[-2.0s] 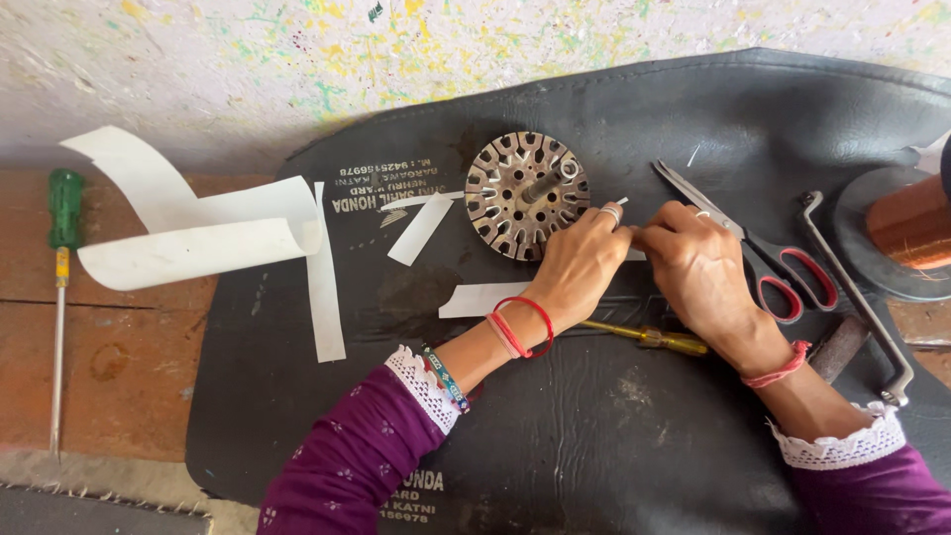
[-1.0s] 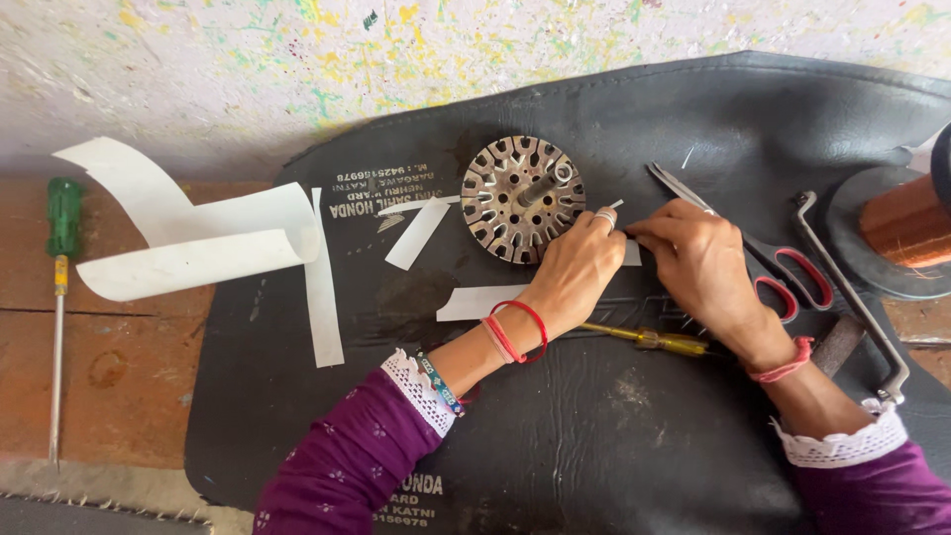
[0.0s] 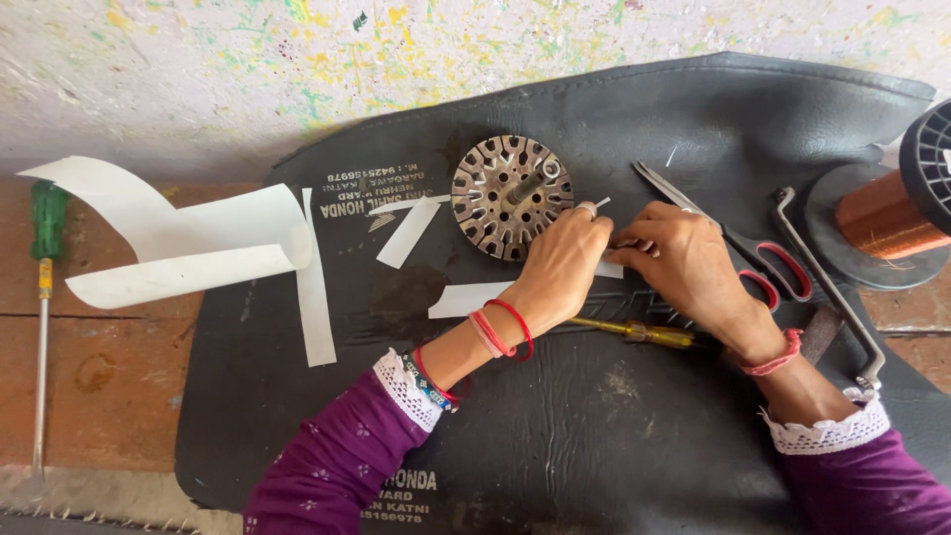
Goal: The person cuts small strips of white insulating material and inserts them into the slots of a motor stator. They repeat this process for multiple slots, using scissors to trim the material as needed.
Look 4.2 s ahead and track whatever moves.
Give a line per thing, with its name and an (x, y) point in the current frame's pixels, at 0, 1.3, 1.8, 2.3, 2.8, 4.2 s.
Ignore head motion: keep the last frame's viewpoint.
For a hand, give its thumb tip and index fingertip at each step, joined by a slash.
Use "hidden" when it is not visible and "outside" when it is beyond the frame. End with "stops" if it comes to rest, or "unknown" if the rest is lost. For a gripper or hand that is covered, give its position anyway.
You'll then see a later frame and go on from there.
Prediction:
small white insulation piece: (609, 267) (609, 258) (608, 263) (630, 220) (633, 222) (631, 234)
left hand: (588, 246)/(594, 241) (590, 247)/(592, 243) (590, 232)/(603, 219) (621, 219)/(627, 214) (629, 215)/(632, 210) (632, 216)/(640, 214)
right hand: (620, 253)/(617, 244) (631, 248)/(617, 237) (607, 282)/(610, 245) (632, 231)/(645, 204) (661, 209)/(641, 210) (647, 222)/(637, 217)

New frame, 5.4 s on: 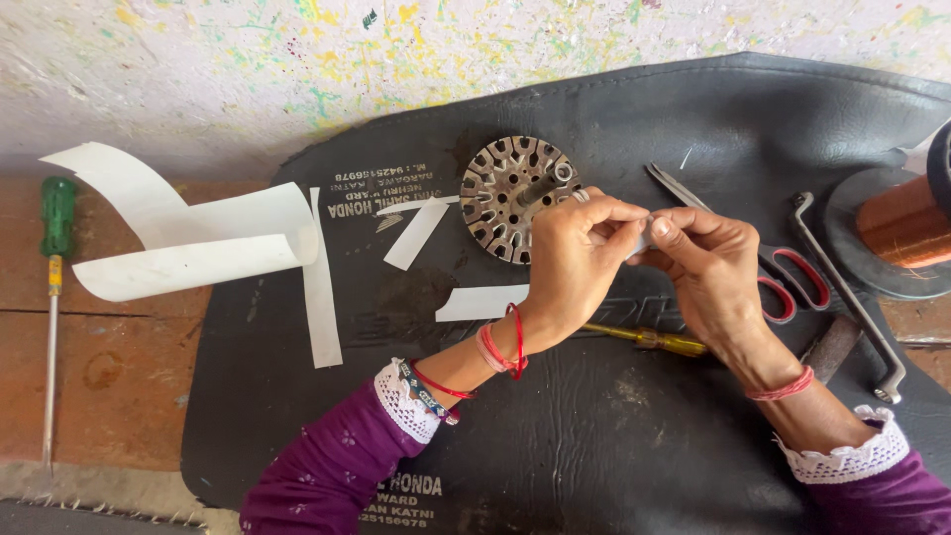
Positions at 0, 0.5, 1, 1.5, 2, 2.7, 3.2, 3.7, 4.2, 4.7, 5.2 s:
left hand: (643, 217)/(645, 213) (644, 226)/(647, 222) (653, 237)/(659, 227) (629, 208)/(632, 194) (639, 214)/(634, 216) (638, 223)/(609, 247) (646, 222)/(639, 204) (638, 220)/(639, 223) (645, 215)/(643, 220) (643, 231)/(646, 231) (636, 224)/(637, 224)
right hand: (661, 223)/(649, 222) (660, 229)/(650, 228) (663, 227)/(661, 233) (667, 213)/(649, 216) (660, 224)/(646, 220) (658, 230)/(646, 225) (662, 222)/(664, 214) (673, 211)/(668, 203) (663, 223)/(660, 210) (660, 226)/(658, 217) (656, 230)/(650, 219)

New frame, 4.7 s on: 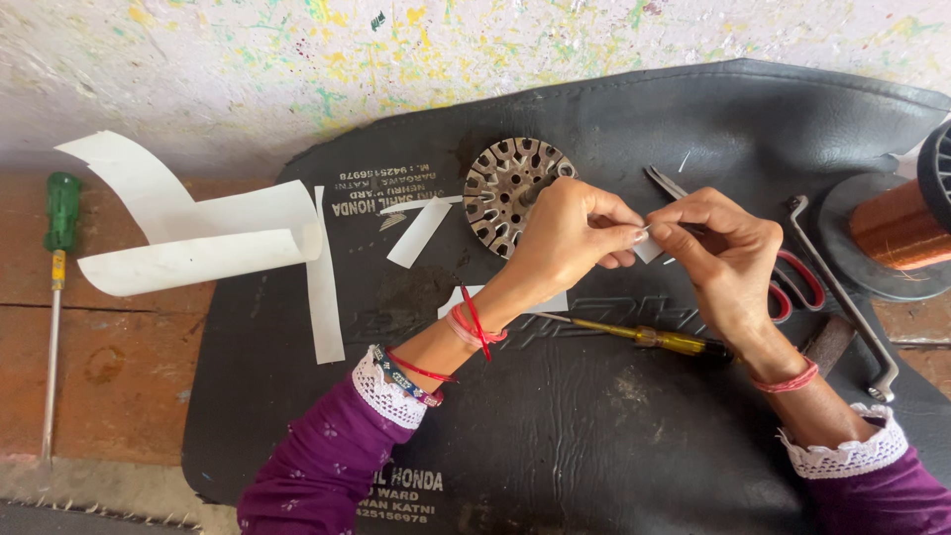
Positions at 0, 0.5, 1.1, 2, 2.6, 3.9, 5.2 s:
left hand: (641, 232)/(644, 232) (633, 224)/(634, 224) (629, 224)/(621, 231) (641, 239)/(636, 240) (638, 225)/(637, 225) (634, 222)/(627, 225) (625, 239)/(621, 232)

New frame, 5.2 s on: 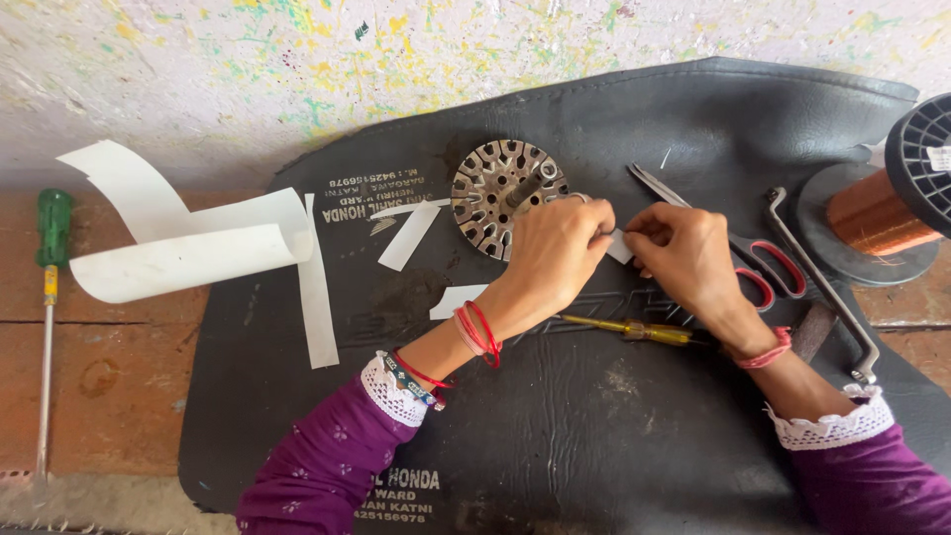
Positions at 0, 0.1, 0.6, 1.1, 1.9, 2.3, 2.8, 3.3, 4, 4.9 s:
small white insulation piece: (620, 247) (618, 250) (624, 250) (618, 248) (616, 252) (613, 251) (614, 251) (615, 248) hidden (601, 261)
scissors with red and black handles: (733, 245) (733, 245) (731, 239) (725, 266) (725, 272) (727, 268) (727, 272) (728, 267) (734, 270) (746, 270)
left hand: (606, 237)/(602, 230) (605, 245)/(599, 246) (600, 277)/(601, 278) (604, 285)/(598, 283) (592, 292)/(590, 296) (593, 293)/(587, 291) (594, 288)/(589, 293) (607, 281)/(623, 245) (607, 275)/(600, 269) (604, 263)/(597, 245)
right hand: (633, 233)/(631, 225) (628, 235)/(630, 234) (679, 225)/(687, 197) (668, 256)/(659, 225) (664, 259)/(655, 237) (668, 254)/(659, 231) (671, 265)/(662, 245) (673, 259)/(668, 233) (673, 255)/(666, 240) (642, 254)/(638, 243)

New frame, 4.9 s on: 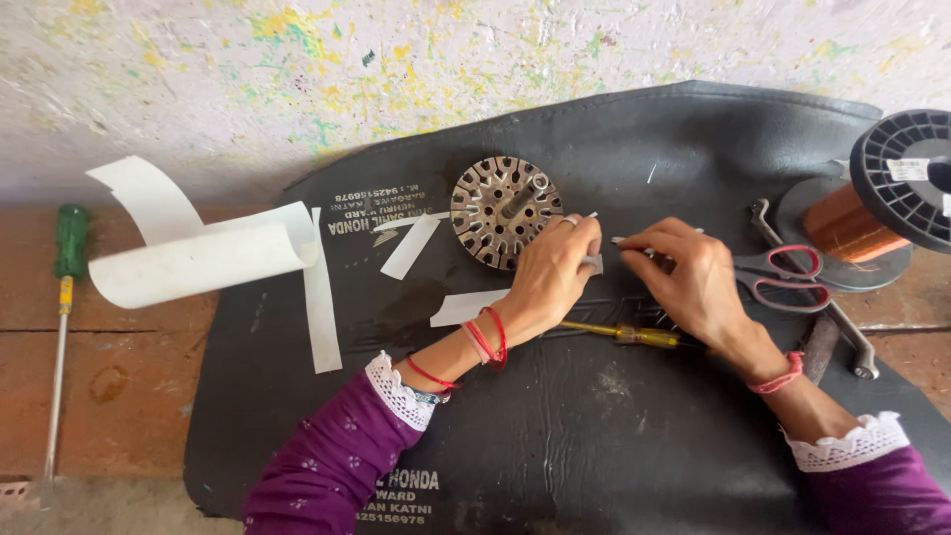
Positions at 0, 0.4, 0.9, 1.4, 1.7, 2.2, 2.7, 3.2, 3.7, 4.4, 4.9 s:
small white insulation piece: (593, 263) (596, 247) (596, 251) (601, 245) (597, 245) (600, 250) (604, 257) (598, 245) (603, 250) (599, 258) (610, 247)
left hand: (596, 266)/(588, 248) (597, 239)/(595, 236) (591, 241)/(592, 239) (601, 244)/(598, 240) (593, 236)/(596, 235) (597, 240)/(597, 239) (600, 249)/(600, 242) (593, 234)/(593, 232) (594, 240)/(593, 236) (592, 241)/(591, 237) (595, 240)/(591, 221)
right hand: (630, 256)/(626, 246) (611, 240)/(607, 236) (608, 244)/(603, 239) (617, 235)/(613, 228) (618, 236)/(615, 227) (620, 242)/(617, 236) (615, 247)/(615, 243) (617, 239)/(612, 239) (618, 239)/(619, 238) (614, 244)/(609, 246) (624, 238)/(622, 235)

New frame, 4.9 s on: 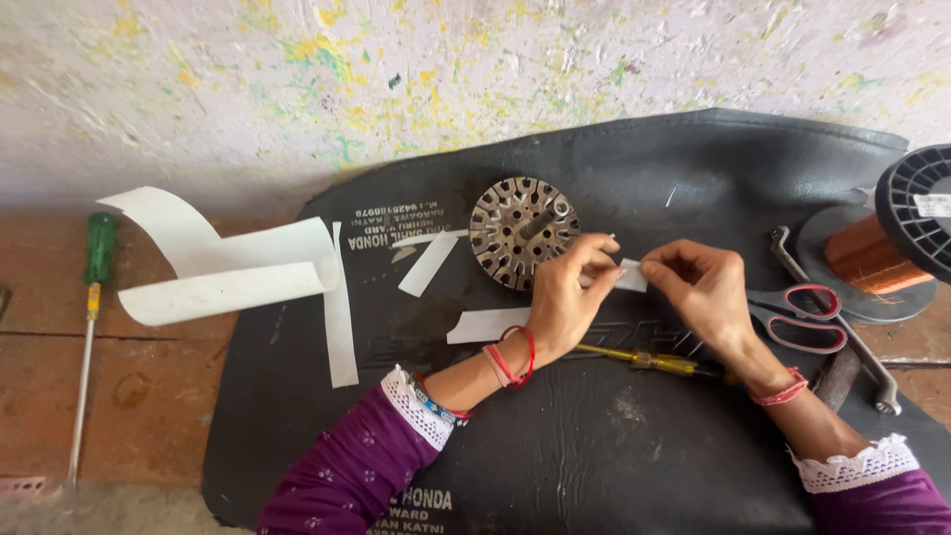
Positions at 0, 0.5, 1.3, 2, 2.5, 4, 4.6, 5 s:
small white insulation piece: (632, 275) (616, 300) (611, 296) (622, 292) stops
scissors with red and black handles: (752, 302) (733, 294) (741, 297) stops
yellow-handled screwdriver: (646, 360) (646, 360) (657, 341) (746, 337) (744, 339) (745, 334) (736, 352) (734, 352)
left hand: (617, 268)/(614, 249) (627, 306)/(607, 293) (601, 294)/(621, 281) (604, 307)/(615, 300) (605, 324)/(622, 303) (600, 322)/(614, 301) (597, 330)/(612, 299) (593, 329)/(614, 297)
right hand: (646, 266)/(645, 262) (659, 280)/(664, 261) (633, 347)/(629, 333) (683, 317)/(664, 296) (680, 318)/(657, 299) (677, 311)/(659, 297) (685, 332)/(650, 302) (682, 336)/(648, 304)

